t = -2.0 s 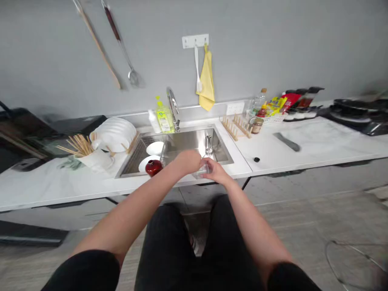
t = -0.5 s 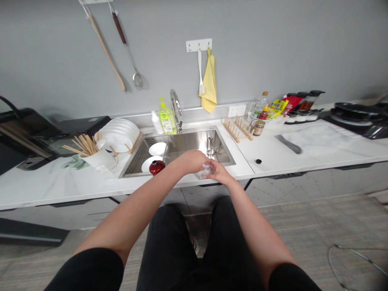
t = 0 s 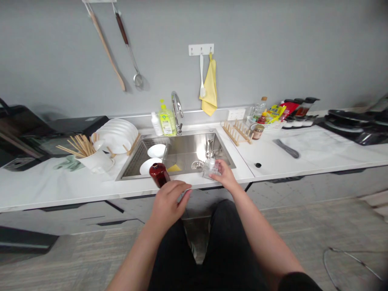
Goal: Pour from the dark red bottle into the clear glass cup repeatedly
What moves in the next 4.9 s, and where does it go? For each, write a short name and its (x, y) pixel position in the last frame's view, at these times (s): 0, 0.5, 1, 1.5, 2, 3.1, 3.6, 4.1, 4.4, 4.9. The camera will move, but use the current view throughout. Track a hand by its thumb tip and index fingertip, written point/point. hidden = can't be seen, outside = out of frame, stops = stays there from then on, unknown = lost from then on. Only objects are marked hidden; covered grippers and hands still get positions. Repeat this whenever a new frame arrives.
squarish clear glass bottle: (211, 168) (249, 151) (258, 145) stops
small clear glass bottle: (106, 163) (106, 163) (106, 163) (106, 163) (106, 163) (100, 170) (101, 186) (205, 174) (207, 162) (206, 164)
white bottle cap with stem: hidden hidden hidden hidden hidden hidden (119, 181) (204, 168) (203, 157) (202, 160)
left hand: (188, 191)/(192, 189) (120, 168)/(130, 179) (134, 165)/(140, 174) (136, 166)/(141, 174) (137, 166)/(140, 175) (114, 171)/(86, 174) (111, 186)/(90, 185) (207, 179)/(202, 165) (204, 161)/(204, 157) (205, 162)/(205, 160)
right hand: (208, 176)/(214, 163) (246, 154)/(257, 148) (254, 148)/(266, 145) (254, 149)/(268, 146) (256, 145)/(270, 144) (206, 163)/(208, 165) (204, 165)/(205, 166) (205, 186)/(204, 167) (204, 172)/(205, 155) (202, 173)/(204, 157)

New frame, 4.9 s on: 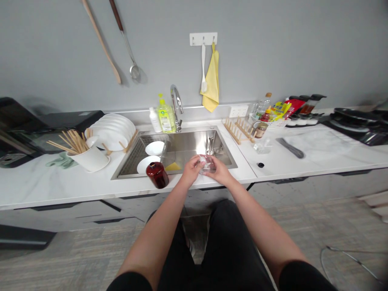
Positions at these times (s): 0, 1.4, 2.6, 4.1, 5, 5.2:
white bottle cap with stem: (202, 159) (200, 162) (199, 162) (195, 156) stops
left hand: (205, 162)/(206, 160) (205, 168)/(201, 160) (203, 164)/(201, 160) (200, 159)/(196, 153) (198, 154)/(194, 148) (200, 156)/(196, 149)

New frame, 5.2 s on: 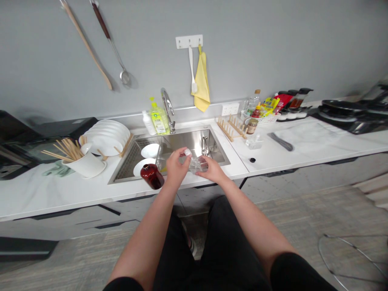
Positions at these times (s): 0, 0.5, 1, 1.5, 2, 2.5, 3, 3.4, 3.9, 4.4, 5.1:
white bottle cap with stem: (187, 152) (183, 153) (181, 155) (164, 155) (83, 181) (87, 187) (88, 188) stops
left hand: (191, 155)/(187, 149) (187, 155)/(182, 150) (184, 157)/(178, 152) (158, 161)/(152, 162) (91, 185)/(77, 182) (92, 192)/(85, 193) (96, 191)/(89, 192) stops

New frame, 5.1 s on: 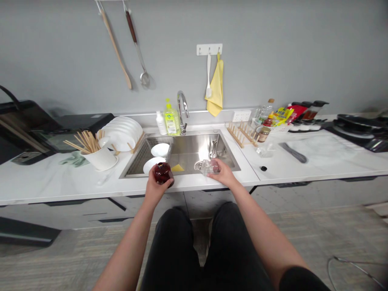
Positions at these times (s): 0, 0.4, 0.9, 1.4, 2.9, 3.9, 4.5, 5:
dark red bottle: (162, 173) (166, 161) (179, 147) (183, 150) (187, 152) stops
small clear glass bottle: (209, 167) (210, 164) (201, 152) (200, 155) stops
left hand: (172, 178)/(157, 165) (175, 167)/(162, 156) (185, 155)/(177, 144) (186, 159)/(181, 146) (184, 158)/(186, 147) stops
right hand: (206, 175)/(210, 161) (207, 172)/(211, 160) (199, 158)/(202, 149) (198, 161)/(199, 152) stops

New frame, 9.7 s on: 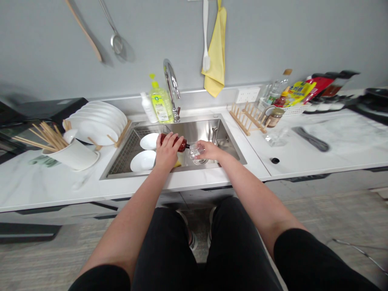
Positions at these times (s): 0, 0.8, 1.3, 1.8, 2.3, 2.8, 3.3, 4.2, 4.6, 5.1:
dark red bottle: (178, 144) (178, 144) (178, 144) (178, 144) (178, 143) (178, 141) (179, 138) (181, 133) (182, 131) (183, 128)
left hand: (176, 149)/(184, 137) (177, 149)/(185, 138) (177, 149)/(185, 139) (178, 148)/(185, 139) (176, 148)/(185, 138) (178, 145)/(186, 136) (178, 144)/(188, 135) (180, 140)/(191, 132) (181, 138)/(192, 131) (184, 135)/(196, 128)
right hand: (195, 159)/(196, 149) (195, 159)/(196, 150) (195, 160)/(196, 150) (196, 160)/(195, 150) (195, 159)/(195, 148) (195, 158)/(195, 148) (195, 157)/(195, 147) (195, 154)/(196, 144) (196, 153)/(196, 143) (196, 151)/(197, 140)

